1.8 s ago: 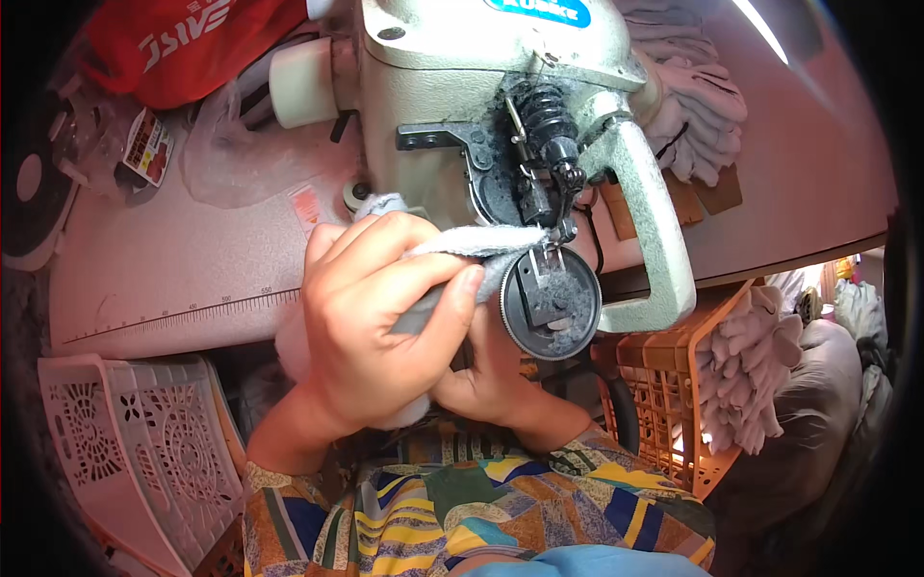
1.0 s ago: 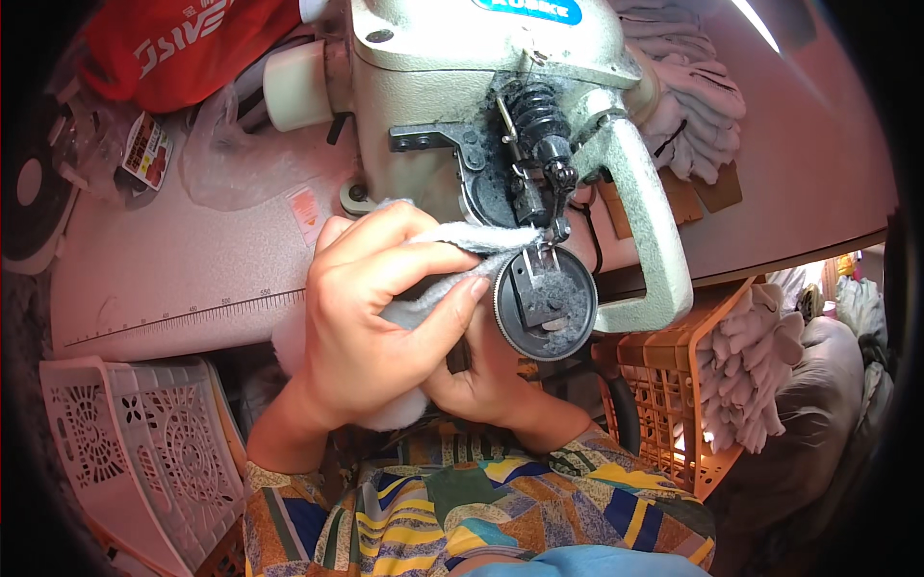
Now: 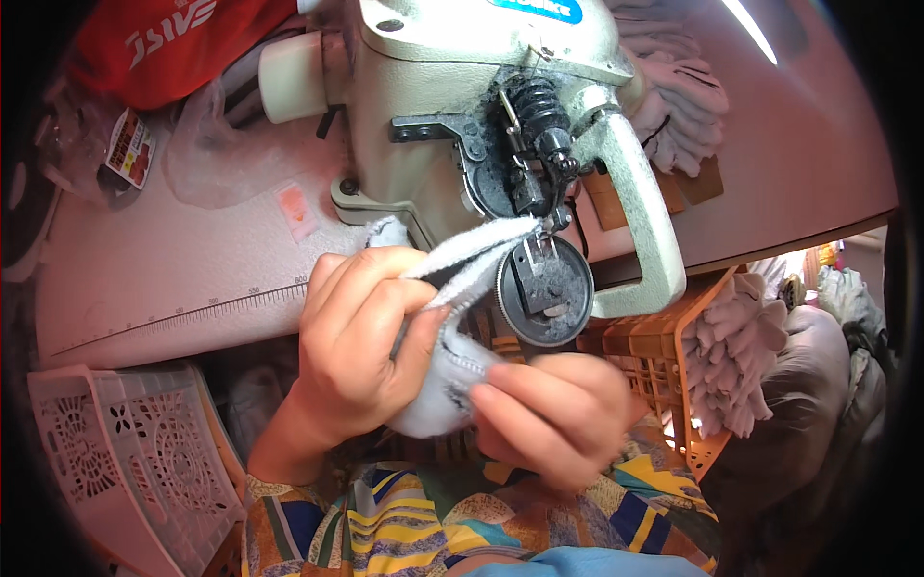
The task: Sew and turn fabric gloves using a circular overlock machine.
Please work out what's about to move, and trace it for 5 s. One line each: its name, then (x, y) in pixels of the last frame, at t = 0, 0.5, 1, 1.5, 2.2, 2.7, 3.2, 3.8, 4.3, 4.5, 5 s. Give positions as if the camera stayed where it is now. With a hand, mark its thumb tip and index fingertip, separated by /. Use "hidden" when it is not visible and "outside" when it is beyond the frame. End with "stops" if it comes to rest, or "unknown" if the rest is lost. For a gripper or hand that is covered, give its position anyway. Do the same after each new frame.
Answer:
white fleece glove with black lining: (440, 339) (447, 359) (448, 348) (454, 333) (472, 320) (453, 318) (461, 293) (430, 312) (440, 328) (442, 324) (439, 333)
left hand: (431, 301)/(426, 294) (433, 293)/(415, 291) (435, 297)/(411, 294) (426, 285)/(404, 288) (459, 275)/(457, 258) (426, 277)/(430, 261) (452, 272)/(449, 254) (391, 277)/(394, 265) (406, 283)/(412, 271) (410, 276)/(414, 272) (405, 285)/(416, 275)
right hand: (495, 405)/(487, 387) (533, 282)/(515, 264) (547, 245)/(542, 215) (574, 243)/(571, 171) (734, 433)/(711, 284) (600, 432)/(594, 352) (498, 399)/(472, 380) (543, 329)/(522, 289) (507, 261)/(513, 250) (513, 253)/(521, 242) (491, 222)/(505, 225)

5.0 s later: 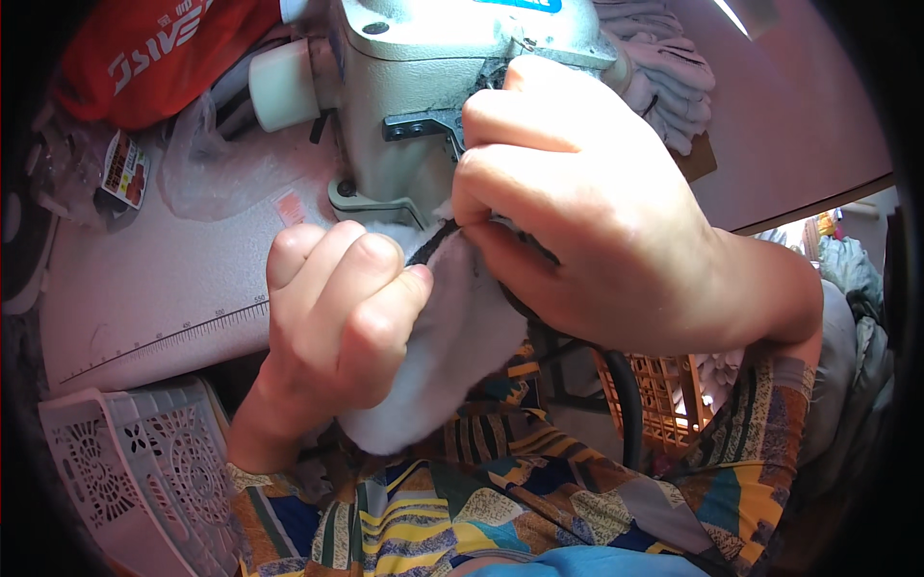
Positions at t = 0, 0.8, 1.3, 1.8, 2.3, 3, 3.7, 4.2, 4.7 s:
white fleece glove with black lining: (445, 325) (438, 322) (444, 298) (459, 298) (459, 270) (544, 239) (459, 354) (445, 369) (471, 372)
left hand: (409, 281)/(419, 271) (430, 246)/(424, 225) (428, 255)/(427, 251) (461, 241)/(465, 231) (444, 246)/(431, 229) (463, 237)/(450, 224) (430, 327)/(427, 311) (426, 355)/(421, 337) (353, 312)/(368, 282)
right hand: (487, 215)/(501, 217) (483, 235)/(476, 220) (670, 183)/(609, 90) (666, 389)/(679, 355) (450, 332)/(451, 284) (559, 283)/(589, 251) (463, 347)/(453, 335) (455, 434)/(450, 430) (490, 376)/(475, 343)

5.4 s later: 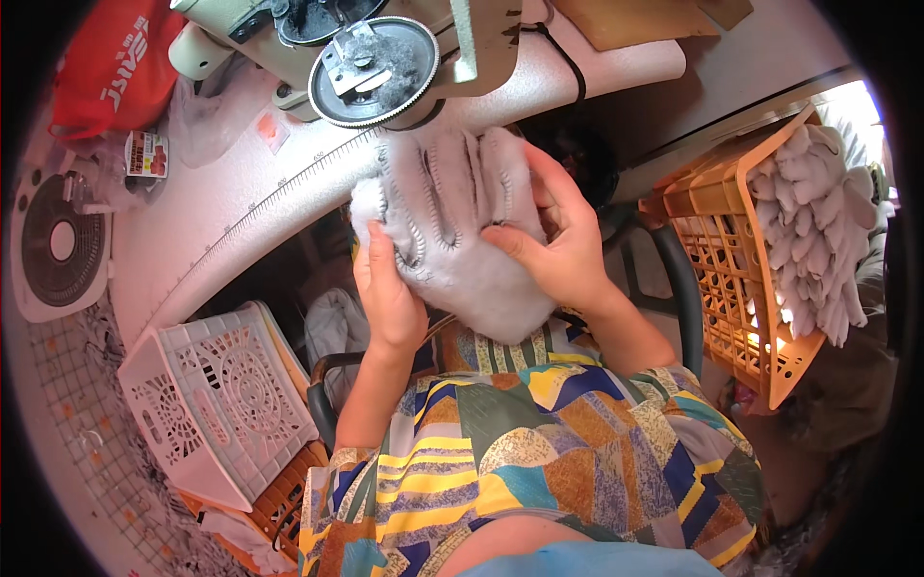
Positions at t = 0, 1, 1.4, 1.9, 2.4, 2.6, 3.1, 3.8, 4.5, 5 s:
white fleece glove with black lining: (459, 234) (524, 206) (565, 210) (601, 187) (578, 269) (572, 239) (546, 217) (522, 224) (538, 208) (579, 227)
left hand: (366, 225)/(394, 188) (561, 298)/(511, 240) (547, 289)/(564, 273) (558, 240)/(566, 209) (535, 223)/(564, 217) (550, 260)/(550, 204) (539, 251)/(530, 245) (484, 191)/(476, 155) (519, 234)/(518, 214) (560, 264)/(572, 244)
right hand: (483, 238)/(508, 143) (535, 271)/(570, 238) (610, 184)/(627, 158) (642, 187)/(669, 159) (636, 236)/(603, 194) (628, 243)/(617, 181) (541, 213)/(545, 168) (546, 261)/(505, 148) (536, 215)/(563, 160) (560, 180)/(605, 128)

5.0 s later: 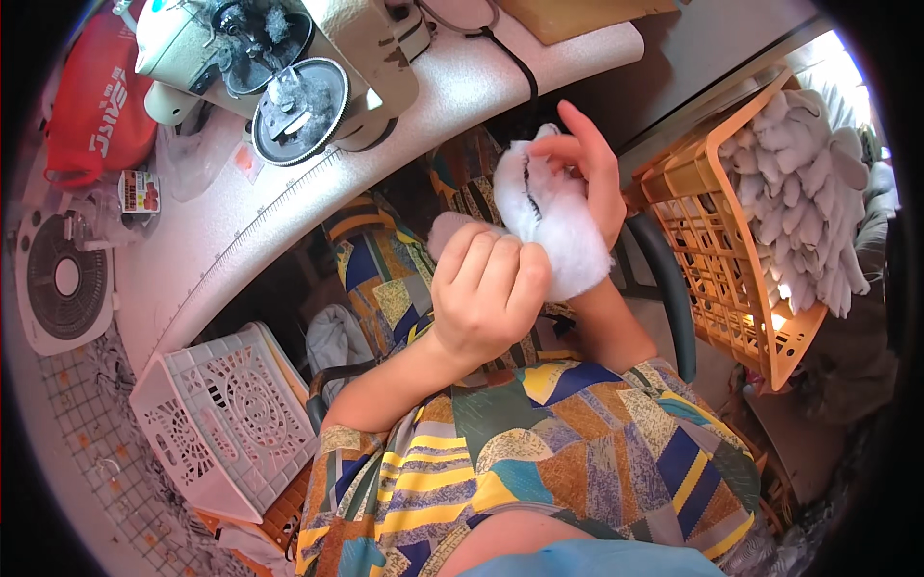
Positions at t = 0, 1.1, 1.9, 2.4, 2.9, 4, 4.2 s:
white fleece glove with black lining: (537, 224) (534, 222) (522, 246) (518, 247) (479, 206) (455, 240) (455, 240)
small white and orange label: (247, 162) (247, 162) (247, 162) (245, 160) (231, 227) (471, 243) (472, 239)
left hand: (523, 262)/(528, 241) (477, 226)/(477, 194) (267, 163)/(255, 157) (262, 163)/(259, 161) (218, 208)/(220, 203) (339, 432)/(330, 430) (359, 441)/(344, 442)
right hand: (517, 180)/(553, 122) (574, 231)/(566, 181) (549, 244)/(558, 237) (580, 282)/(574, 266) (519, 228)/(509, 204) (496, 231)/(499, 232) (491, 232)/(498, 232)

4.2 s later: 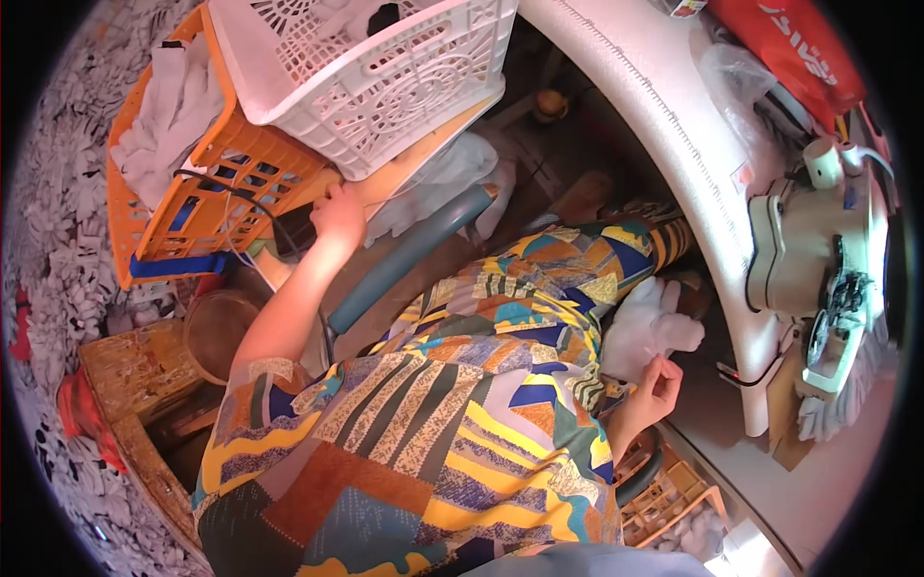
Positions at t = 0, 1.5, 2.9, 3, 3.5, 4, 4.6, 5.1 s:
white fleece glove with black lining: (645, 329) (645, 329) (691, 319) (699, 322) (711, 351) (688, 325) (680, 326) (691, 336)
small white and orange label: (663, 356) (672, 345) (669, 351) (682, 344) (720, 352) (724, 340) (684, 338) (706, 344)
left hand: (348, 212)/(341, 192) (464, 191)/(472, 181) (689, 298)/(705, 292) (709, 293)/(722, 290) (735, 322)/(740, 317) (692, 297)/(712, 297) (681, 305)/(692, 296) (705, 317)/(700, 313)
right hand: (655, 360)/(654, 365) (661, 363)/(668, 356) (671, 367)/(684, 368) (675, 346)/(691, 348) (718, 360)/(730, 359) (724, 351)/(732, 351) (688, 339)/(700, 339) (705, 352)/(718, 352)

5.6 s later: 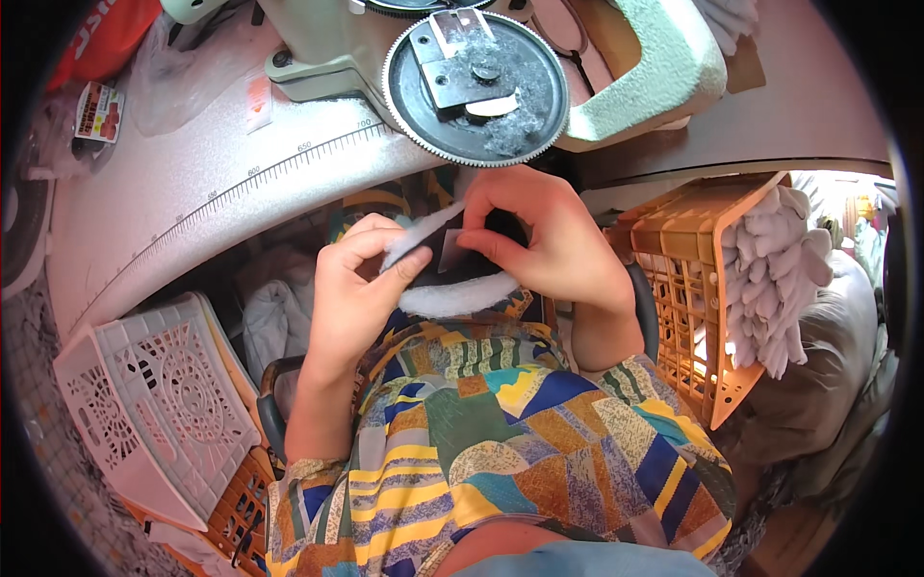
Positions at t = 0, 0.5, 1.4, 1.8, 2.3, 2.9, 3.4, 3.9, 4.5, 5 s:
white fleece glove with black lining: (455, 260) (462, 274) (395, 163) (411, 139) (510, 60) (535, 147) (545, 296) (797, 323) (741, 332) (749, 320)
small white and orange label: (450, 251) (460, 274) (350, 102) hidden hidden hidden hidden (816, 349) hidden hidden
left hand: (428, 256)/(424, 245) (447, 255)/(447, 241) (307, 88)/(302, 98) (348, 86)/(325, 81) (374, 84)/(369, 82) (331, 107)/(353, 108) (519, 265)/(509, 237) (460, 224)/(460, 211) (491, 247)/(494, 242) (492, 256)/(492, 254)
right hand: (474, 243)/(483, 225) (470, 256)/(477, 236) (481, 85)/(476, 52) (508, 54)/(492, 32) (565, 21)/(551, 17) (518, 82)/(509, 60) (585, 270)/(587, 251) (808, 346)/(824, 333) (773, 350)/(787, 326) (782, 337)/(787, 315)

